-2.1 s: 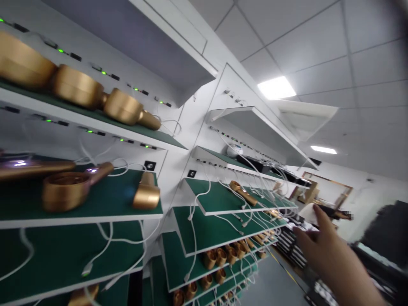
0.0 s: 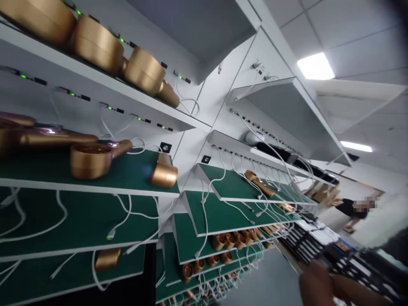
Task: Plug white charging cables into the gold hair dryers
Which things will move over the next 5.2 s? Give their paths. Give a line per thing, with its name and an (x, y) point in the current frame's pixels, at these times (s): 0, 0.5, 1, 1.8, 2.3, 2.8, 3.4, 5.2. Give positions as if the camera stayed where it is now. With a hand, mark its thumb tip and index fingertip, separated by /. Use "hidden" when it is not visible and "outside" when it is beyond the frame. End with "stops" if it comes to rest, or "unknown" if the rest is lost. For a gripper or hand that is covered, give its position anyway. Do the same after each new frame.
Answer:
white charging cable: (95, 272) (95, 272) (95, 272) (63, 300) (75, 296) (91, 292) (78, 301) (14, 304)

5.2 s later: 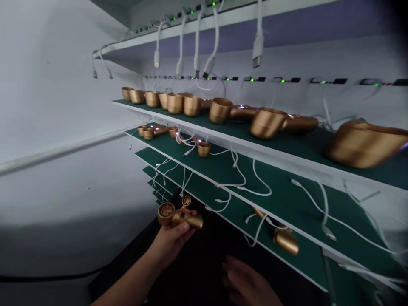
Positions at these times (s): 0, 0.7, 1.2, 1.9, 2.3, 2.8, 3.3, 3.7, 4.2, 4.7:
gold hair dryer: (178, 218) (169, 211) (178, 212) (180, 209) (179, 209) (182, 215) (209, 208) (227, 208) (231, 204) (231, 204)
white charging cable: (225, 206) (225, 206) (222, 205) (220, 204) (224, 204) (226, 206) (234, 200) (250, 206) hidden hidden
white charging cable: (224, 197) (224, 197) (224, 197) (224, 197) (224, 197) (224, 197) (224, 197) (224, 197) (224, 197) (215, 194)
left hand: (188, 223)/(187, 212) (183, 215)/(182, 207) (188, 218)/(187, 208) (187, 217)/(188, 206) (189, 220)/(188, 207) (195, 228)/(192, 212) (220, 220)/(217, 203) (235, 227)/(229, 195) (187, 236)/(180, 224) (188, 240)/(188, 240)

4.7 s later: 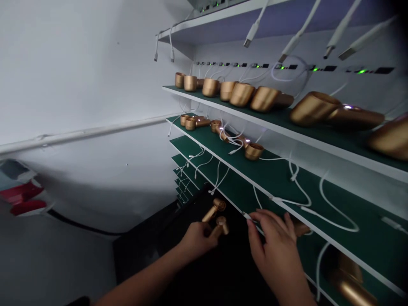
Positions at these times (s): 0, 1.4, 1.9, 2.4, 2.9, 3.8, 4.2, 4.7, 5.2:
gold hair dryer: (219, 228) (222, 191) (223, 192) (223, 193) (250, 200) (262, 203) stops
gold hair dryer: (214, 209) (214, 209) (214, 209) (214, 209) (214, 209) (206, 214) (191, 204) (196, 193) (201, 190)
white charging cable: (258, 202) (257, 198) (259, 198) (258, 197) (247, 183) stops
white charging cable: (223, 178) (223, 178) (223, 178) (223, 178) (223, 178) (223, 178) (233, 182) (234, 188) (236, 187)
left hand: (216, 240)/(215, 240) (228, 200)/(229, 193) (228, 200)/(229, 194) (230, 205)/(231, 195) (252, 208)/(250, 189) (211, 220)/(210, 222) (196, 218)/(197, 214) (199, 190)/(208, 190) (209, 186)/(213, 188)
right hand: (251, 224)/(250, 218) (249, 216)/(247, 208) (250, 217)/(247, 208) (250, 218)/(246, 212) (256, 211)/(267, 199) (213, 186)/(210, 188) (230, 192)/(230, 191) (221, 200)/(224, 197) (223, 195)/(226, 193)

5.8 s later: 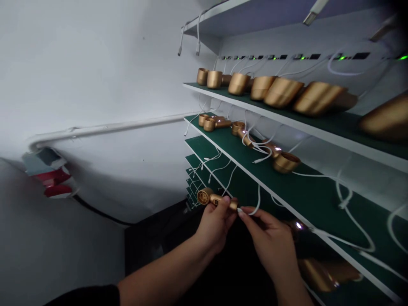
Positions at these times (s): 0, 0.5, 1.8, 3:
gold hair dryer: (215, 200) (227, 198) (225, 210) (258, 230)
white charging cable: (258, 204) (276, 210) (249, 194) (249, 194)
left hand: (227, 198)/(230, 201) (228, 203)/(213, 181) (225, 217)/(212, 197) (250, 239)/(234, 207)
right hand: (243, 212)/(242, 209) (256, 215)/(257, 210) (318, 228)/(309, 227) (314, 249)/(303, 240)

